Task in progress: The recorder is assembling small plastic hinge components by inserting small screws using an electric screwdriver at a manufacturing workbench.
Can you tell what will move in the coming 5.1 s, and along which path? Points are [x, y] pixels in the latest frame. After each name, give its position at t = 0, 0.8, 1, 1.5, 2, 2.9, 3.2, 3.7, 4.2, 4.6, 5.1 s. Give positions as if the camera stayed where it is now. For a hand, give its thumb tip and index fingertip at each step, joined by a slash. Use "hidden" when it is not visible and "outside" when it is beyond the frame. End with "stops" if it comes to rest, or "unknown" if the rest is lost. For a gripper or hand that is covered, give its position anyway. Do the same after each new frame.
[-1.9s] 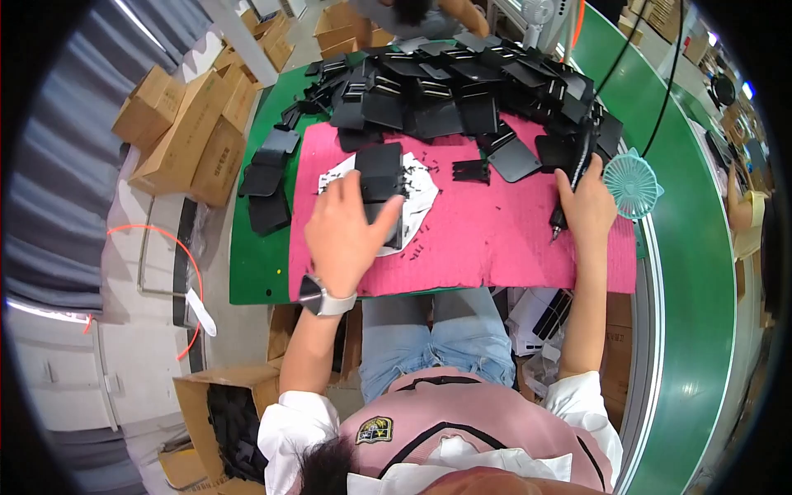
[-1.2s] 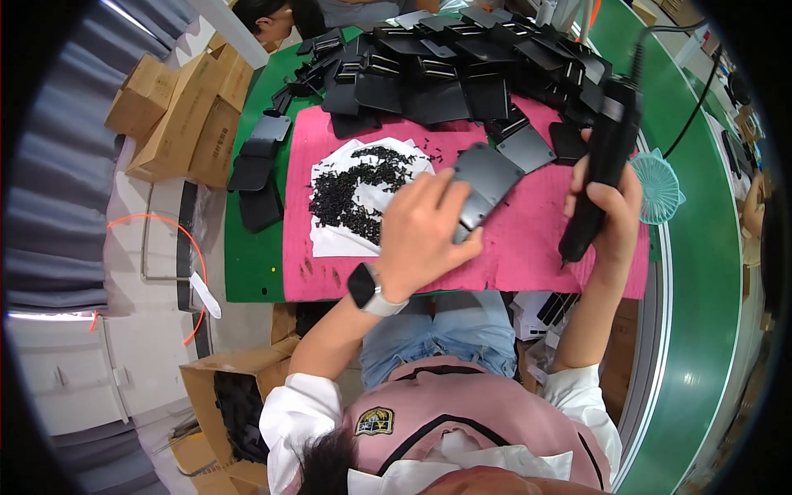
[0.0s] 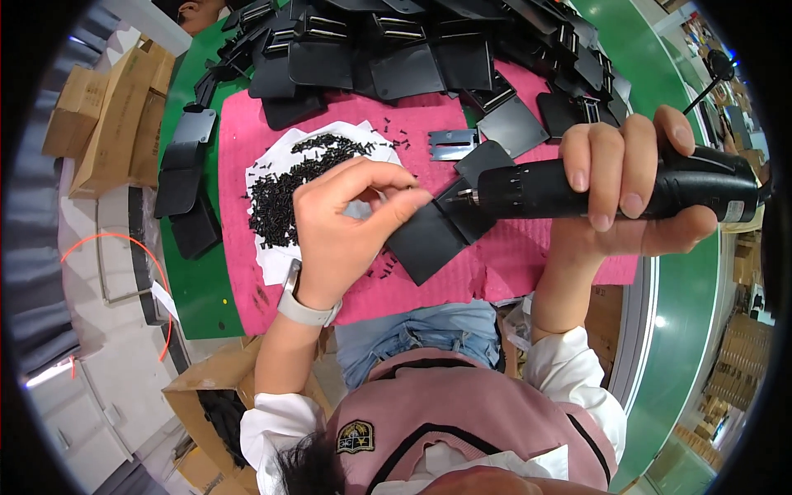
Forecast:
black electric screwdriver: [613, 188] [608, 185] [625, 196] [621, 210] [596, 208] [613, 228] [609, 216] [615, 197] [601, 195] [634, 275] [623, 269]
black plastic hinge assembly: [450, 213] [450, 213] [450, 213] [458, 218] [449, 226] [454, 236] [454, 236] [454, 236] [454, 236] [465, 223] [465, 219]
small black screw: [417, 188] [447, 216] hidden hidden hidden hidden hidden hidden hidden hidden hidden
left hand: [413, 194]/[404, 182] [444, 222]/[436, 193] [440, 190]/[418, 164] [448, 196]/[424, 182] [448, 198]/[414, 194] [334, 168]/[321, 161] [327, 161]/[319, 160] [434, 220]/[431, 215] [434, 224]/[428, 212] [453, 255]/[453, 203] [448, 251]/[454, 209]
right hand: [706, 256]/[686, 146] [706, 211]/[678, 121] [668, 262]/[648, 148] [589, 247]/[587, 138] [522, 265]/[519, 173] [604, 326]/[584, 226] [603, 307]/[583, 208] [698, 242]/[667, 166] [687, 220]/[640, 143] [640, 358]/[642, 259] [608, 334]/[612, 233]

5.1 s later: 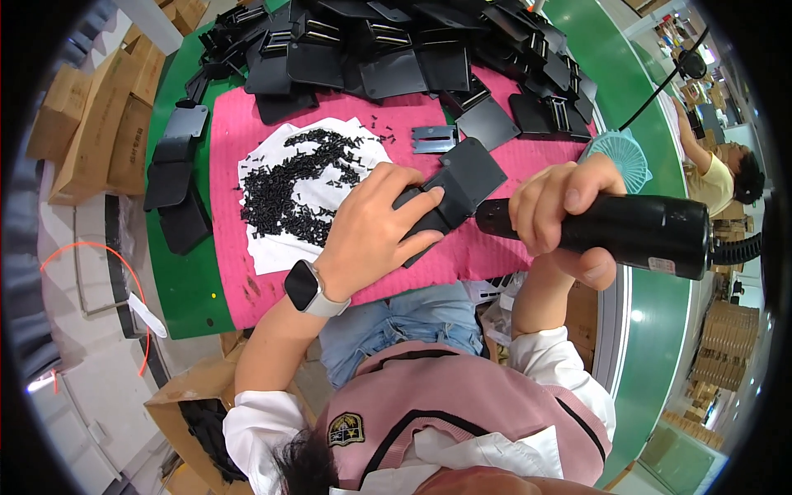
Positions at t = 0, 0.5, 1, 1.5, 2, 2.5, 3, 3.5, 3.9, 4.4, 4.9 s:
black electric screwdriver: [594, 228] [591, 229] [584, 243] [580, 247] [580, 248] [550, 139] [562, 153] stops
black plastic hinge assembly: [448, 199] [448, 199] [447, 200] [447, 201] [448, 203] [439, 211] [440, 251] [370, 319] [174, 397] hidden hidden
left hand: [431, 234]/[436, 194] [433, 238]/[442, 196] [432, 238]/[442, 197] [433, 237]/[444, 197] [435, 236]/[442, 196] [430, 236]/[414, 174] [415, 244]/[414, 225] [328, 295]/[329, 264] [156, 398]/[160, 391] [189, 453]/[201, 450] [382, 353]/[382, 337]
right hand: [589, 276]/[580, 191] [609, 285]/[590, 197] [561, 306]/[558, 225] [539, 311]/[539, 236] [539, 294]/[542, 224] [539, 129]/[551, 96] [438, 264]/[431, 217] [429, 321]/[425, 300] [443, 257]/[436, 252] [415, 265]/[411, 258] [358, 41]/outside

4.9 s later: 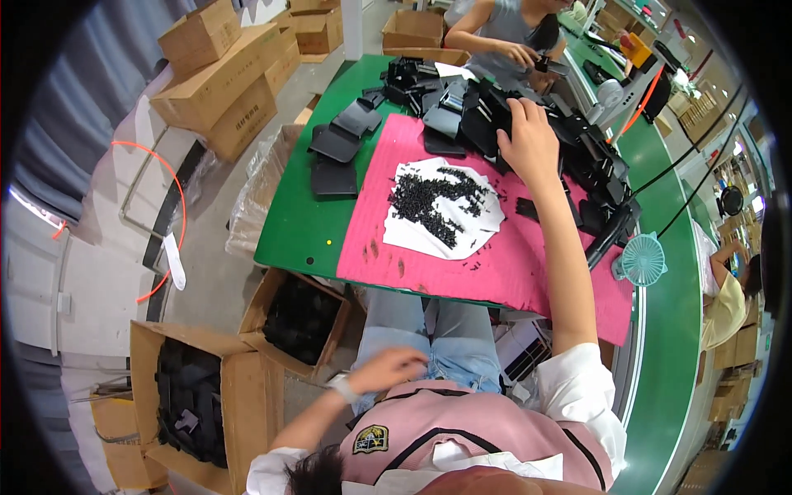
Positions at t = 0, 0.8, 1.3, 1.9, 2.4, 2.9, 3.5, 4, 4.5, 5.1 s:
black plastic hinge assembly: hidden hidden hidden [555, 180] [459, 234] [455, 168] [434, 165] [447, 174] [424, 160] [339, 146]
left hand: [420, 372]/[425, 361] [447, 391]/[448, 382] [476, 404]/[479, 400] [464, 401]/[478, 398] [450, 222]/[453, 208] [435, 142]/[445, 132] [407, 141]/[429, 137] [424, 152]/[441, 149] [400, 140]/[421, 135] [311, 146]/[328, 127]
right hand: [504, 129]/[513, 102] [512, 125]/[515, 124] [537, 155]/[543, 153] [560, 179]/[569, 175] [463, 310]/[457, 290] [551, 210]/[560, 191] [545, 196]/[553, 177] [548, 187]/[537, 165] [547, 173]/[549, 174] [466, 167]/[489, 151]

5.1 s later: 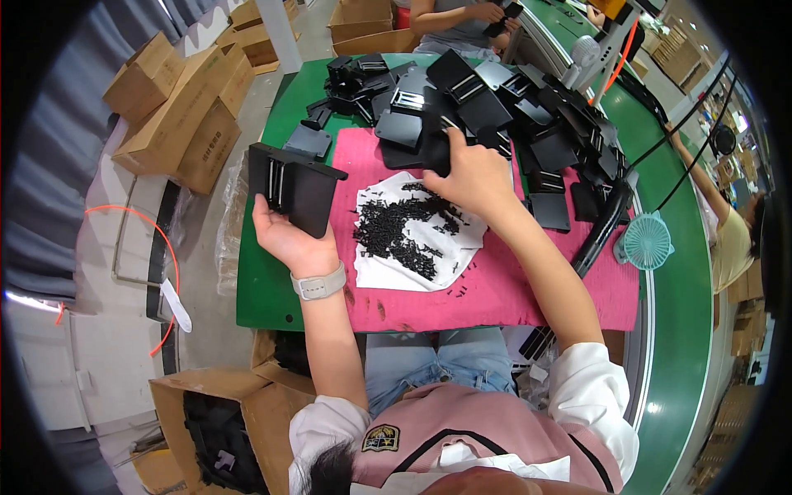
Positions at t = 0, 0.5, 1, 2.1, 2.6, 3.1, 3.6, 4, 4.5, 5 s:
black plastic hinge assembly: [287, 187] [274, 204] [325, 226] [324, 244] [471, 224] [480, 228] [483, 227] [480, 238] [496, 261] [504, 277]
small black cover plate: hidden hidden hidden hidden [534, 169] [494, 222] [489, 228] [487, 236] [501, 261] [508, 276]
left hand: [257, 195]/[269, 168] [239, 210]/[252, 182] [311, 199]/[317, 189] [310, 219]/[306, 208] [458, 185]/[460, 178] [466, 195]/[468, 187] [470, 200]/[468, 187] [482, 216]/[472, 197] [502, 269]/[491, 224] [395, 203]/[389, 201]
right hand: [435, 172]/[459, 147] [475, 145]/[483, 125] [489, 144]/[499, 133] [460, 137]/[460, 116] [549, 172]/[545, 154] [518, 236]/[511, 225] [517, 242]/[513, 233] [499, 260]/[497, 234] [506, 286]/[512, 268] [575, 247]/[588, 237]

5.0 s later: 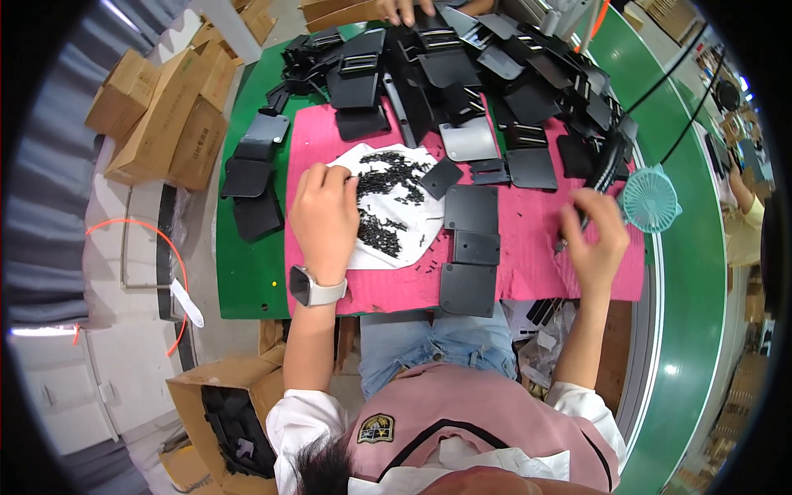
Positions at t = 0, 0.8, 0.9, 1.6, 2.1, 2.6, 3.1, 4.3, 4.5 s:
black electric screwdriver: [599, 179] [615, 176] [630, 204] [612, 242] [606, 248] [610, 226] [612, 231] [614, 250] [609, 248]
small black screw: hidden [438, 213] [458, 227] [472, 251] [470, 256] [491, 267] [506, 252] hidden hidden
left hand: [351, 180]/[344, 179] [430, 215]/[425, 210] [450, 228]/[447, 222] [466, 252]/[461, 242] [464, 259]/[458, 251] [453, 250]/[441, 246] [451, 251]/[434, 252] [451, 253]/[442, 246] [448, 256]/[449, 242]
right hand: [560, 209]/[575, 196] [630, 177]/[609, 111] [666, 223]/[636, 119] [627, 269]/[601, 192] [630, 276]/[604, 204] [646, 228]/[611, 178] [598, 246]/[582, 196] [661, 288]/[642, 224] [669, 277]/[648, 222]

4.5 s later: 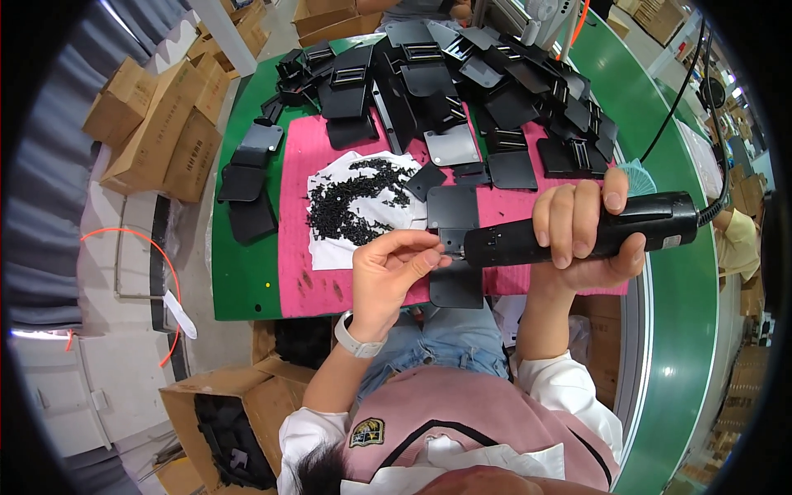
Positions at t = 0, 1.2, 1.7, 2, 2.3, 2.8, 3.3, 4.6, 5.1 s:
black electric screwdriver: [584, 231] [568, 215] [541, 205] [531, 194] [513, 210] [510, 226] [551, 175] [558, 198] [558, 198]
black plastic hinge assembly: [454, 245] [454, 245] [452, 246] [453, 244] [450, 249] [451, 248] [470, 241] [291, 314] hidden
left hand: [435, 252]/[435, 239] [427, 235]/[405, 211] [441, 242]/[431, 228] [443, 242]/[431, 228] [442, 244]/[428, 228] [441, 242]/[427, 222] [453, 255]/[435, 225] [305, 286]/[309, 290] [217, 454]/[226, 449]
right hand: [645, 253]/[618, 202] [585, 224]/[553, 177] [502, 225]/[495, 181] [489, 220]/[482, 182] [450, 247]/[462, 208] [443, 264]/[457, 224] [540, 179]/[558, 150] [496, 220]/[473, 221] [431, 266]/[429, 261]

